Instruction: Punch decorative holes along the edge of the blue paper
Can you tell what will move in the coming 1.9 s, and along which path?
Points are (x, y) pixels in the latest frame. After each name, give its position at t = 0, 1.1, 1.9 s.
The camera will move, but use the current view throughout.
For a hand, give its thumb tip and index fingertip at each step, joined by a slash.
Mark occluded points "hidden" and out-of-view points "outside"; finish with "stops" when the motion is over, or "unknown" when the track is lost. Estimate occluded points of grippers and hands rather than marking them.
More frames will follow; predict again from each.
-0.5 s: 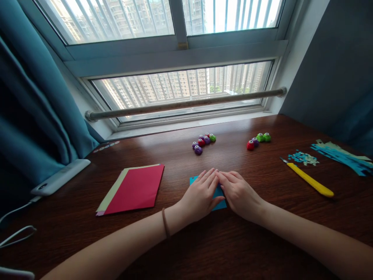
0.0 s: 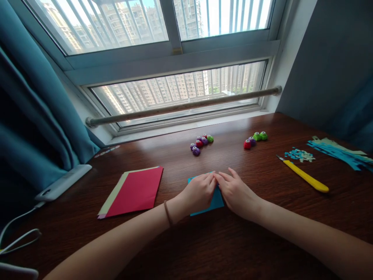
small purple paper punch: hidden (215, 182) (223, 164)
left hand: (213, 190)/(219, 180) (210, 190)/(213, 174) (202, 200)/(201, 179)
right hand: (225, 190)/(213, 178) (221, 185)/(211, 173) (228, 166)/(228, 152)

